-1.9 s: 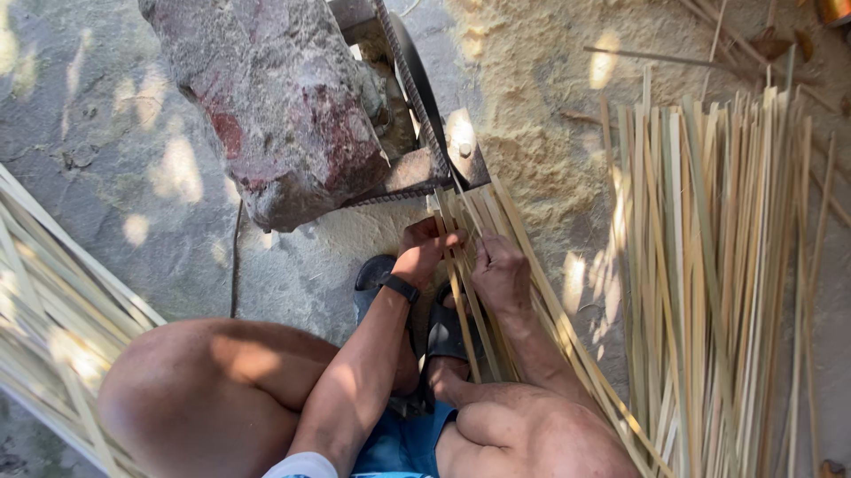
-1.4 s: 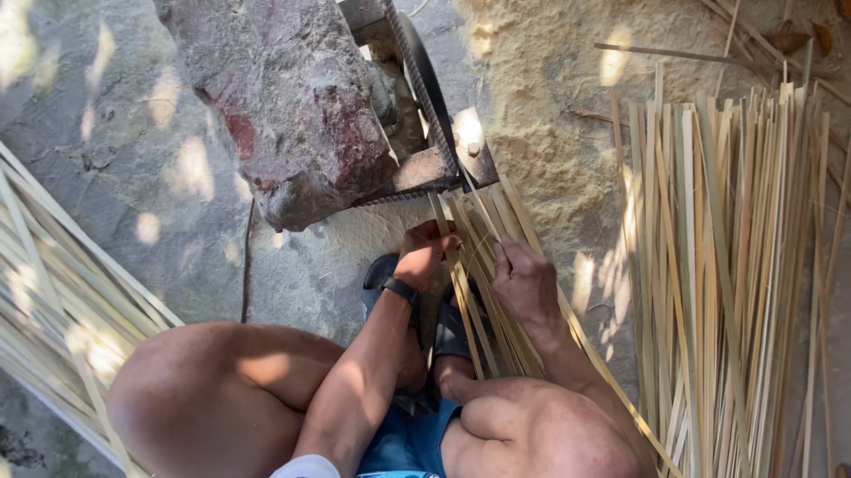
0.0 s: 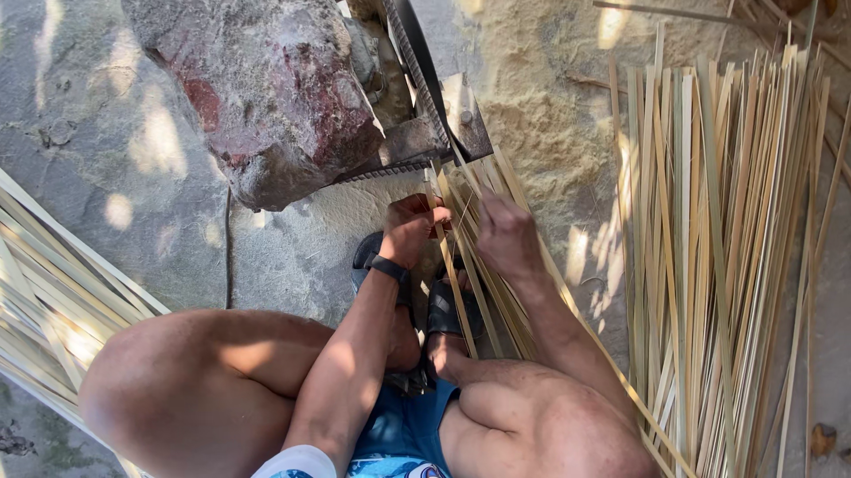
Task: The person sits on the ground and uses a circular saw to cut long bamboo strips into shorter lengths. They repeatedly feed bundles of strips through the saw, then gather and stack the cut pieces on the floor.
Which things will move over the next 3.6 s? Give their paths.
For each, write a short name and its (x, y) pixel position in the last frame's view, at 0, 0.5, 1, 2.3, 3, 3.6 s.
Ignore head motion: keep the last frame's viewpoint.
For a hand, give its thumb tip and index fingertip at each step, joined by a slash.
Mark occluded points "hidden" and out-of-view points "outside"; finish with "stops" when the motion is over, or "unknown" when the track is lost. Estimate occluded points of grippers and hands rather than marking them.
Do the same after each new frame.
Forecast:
bundle of bamboo strips: (552, 312) (552, 312) (552, 312) (578, 341) (582, 382) (604, 474)
left hand: (448, 211)/(445, 207) (460, 217)/(459, 211) (451, 211)/(455, 208) (522, 309)/(561, 272) (547, 333)/(559, 327) (554, 366)/(581, 372)
right hand: (484, 209)/(481, 190) (489, 239)/(488, 218) (489, 247)/(490, 225) (539, 337)/(586, 324) (605, 419)/(576, 391) outside/(597, 444)

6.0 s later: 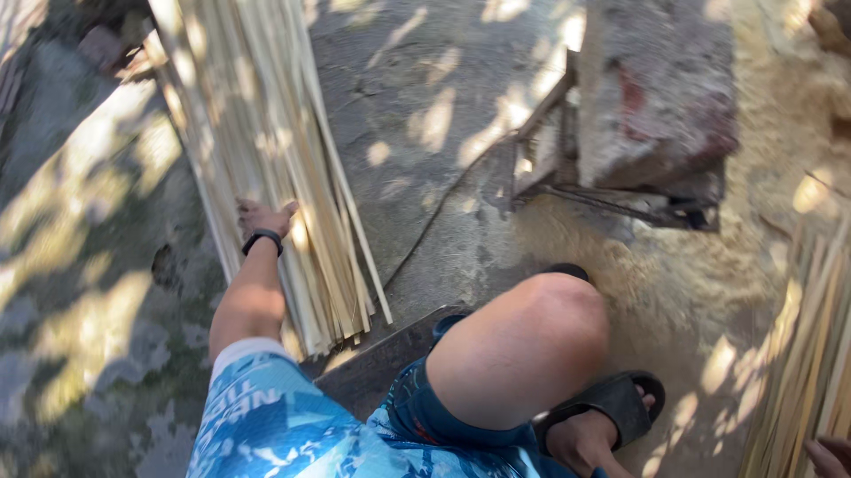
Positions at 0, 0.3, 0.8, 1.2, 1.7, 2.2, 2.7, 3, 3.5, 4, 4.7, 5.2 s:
bundle of bamboo strips: hidden hidden (674, 390) (674, 390) (682, 398) (681, 367) (673, 345) (721, 287) outside outside (691, 365) (631, 357)
left hand: (296, 205)/(232, 199) (390, 258)/(388, 242) (657, 377)/(650, 354) (728, 387)/(704, 385) (771, 403)/(745, 400) (760, 394)/(750, 392) (750, 369)/(743, 366) (813, 364)/(794, 348) unknown
right hand: (772, 437)/(797, 441) (734, 420)/(764, 417) (683, 421)/(772, 429) (694, 424)/(750, 435) (700, 427)/(742, 431) (698, 429)/(719, 417) (736, 405)/(776, 400) (718, 397)/(768, 392) outside outside outside (640, 402)/(684, 376)

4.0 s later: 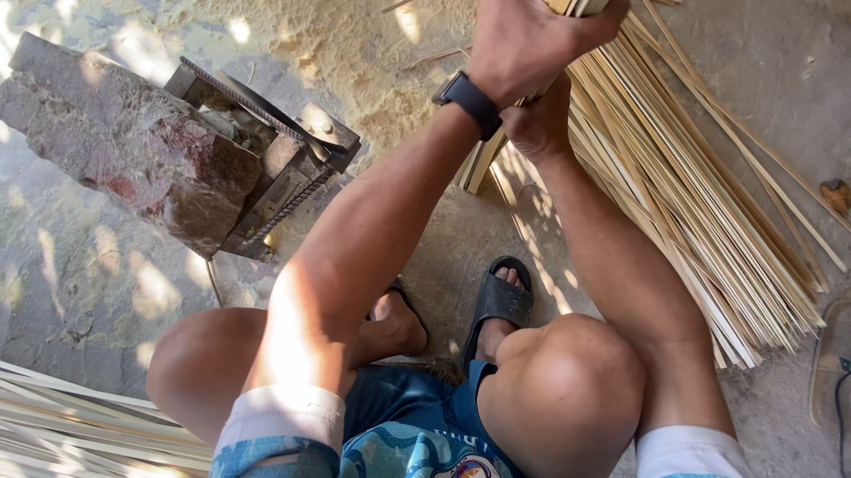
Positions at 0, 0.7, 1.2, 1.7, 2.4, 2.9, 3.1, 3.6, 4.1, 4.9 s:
bundle of bamboo strips: (532, 73) (510, 208) (484, 244) (455, 235) (467, 262) (464, 262) (459, 256) (462, 266) (455, 257) (463, 264)
right hand: (482, 92)/(495, 69) (630, 340)/(650, 313) (488, 284)/(497, 231) (468, 264)/(467, 240) (449, 230)/(447, 223) (454, 198)/(439, 185) (438, 194)/(425, 181) (408, 186)/(401, 179) (433, 235)/(433, 217) (443, 213)/(440, 205)

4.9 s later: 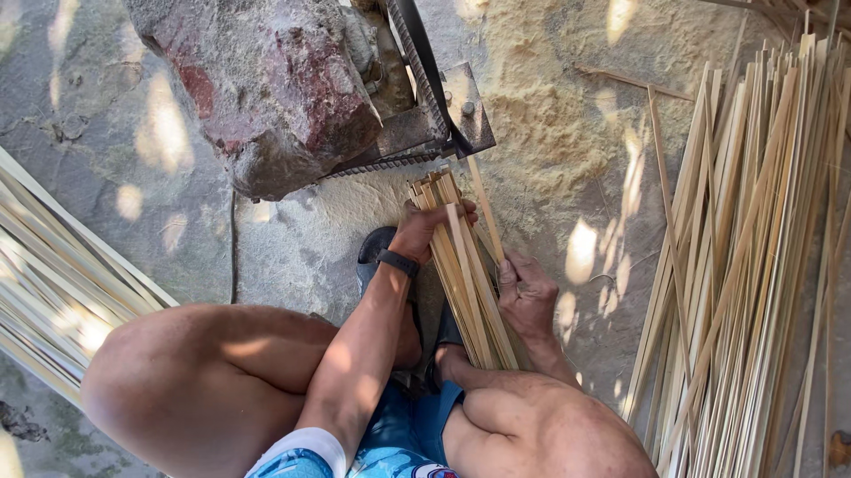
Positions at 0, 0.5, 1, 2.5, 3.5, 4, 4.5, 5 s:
right hand: (498, 264)/(501, 250) (494, 230)/(497, 209) (509, 247)/(511, 227) (485, 255)/(496, 241) (474, 197)/(476, 186) (512, 248)/(514, 228) (501, 221)/(503, 205) (477, 190)/(478, 175)

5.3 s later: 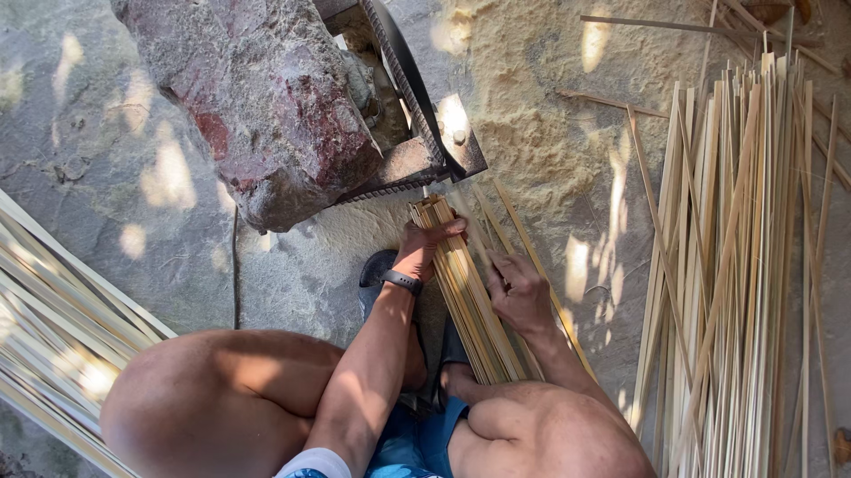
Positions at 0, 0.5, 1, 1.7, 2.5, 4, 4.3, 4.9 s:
right hand: (492, 266)/(494, 246) (485, 228)/(485, 205) (494, 255)/(498, 236) (483, 228)/(482, 211) (474, 219)/(473, 201) (478, 219)/(478, 206) (491, 270)/(495, 254) (495, 241)/(495, 227)

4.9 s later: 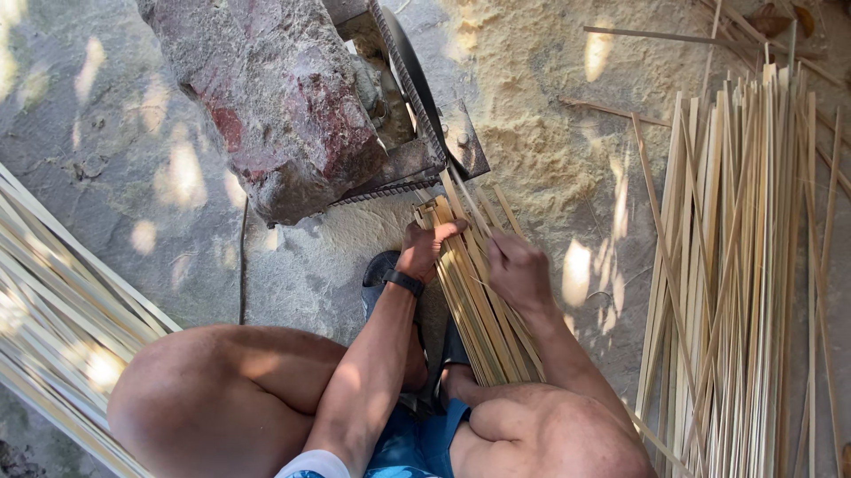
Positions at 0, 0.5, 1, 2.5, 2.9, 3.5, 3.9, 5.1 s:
left hand: (460, 225)/(461, 222) (460, 233)/(462, 225) (466, 241)/(461, 225) (455, 231)/(458, 229) stops
right hand: (492, 242)/(492, 229) (510, 279)/(509, 265) (512, 267)/(511, 249) (732, 292)/(726, 287) (500, 251)/(498, 243) (498, 253)/(498, 247) (481, 233)/(481, 215) (486, 259)/(488, 245)

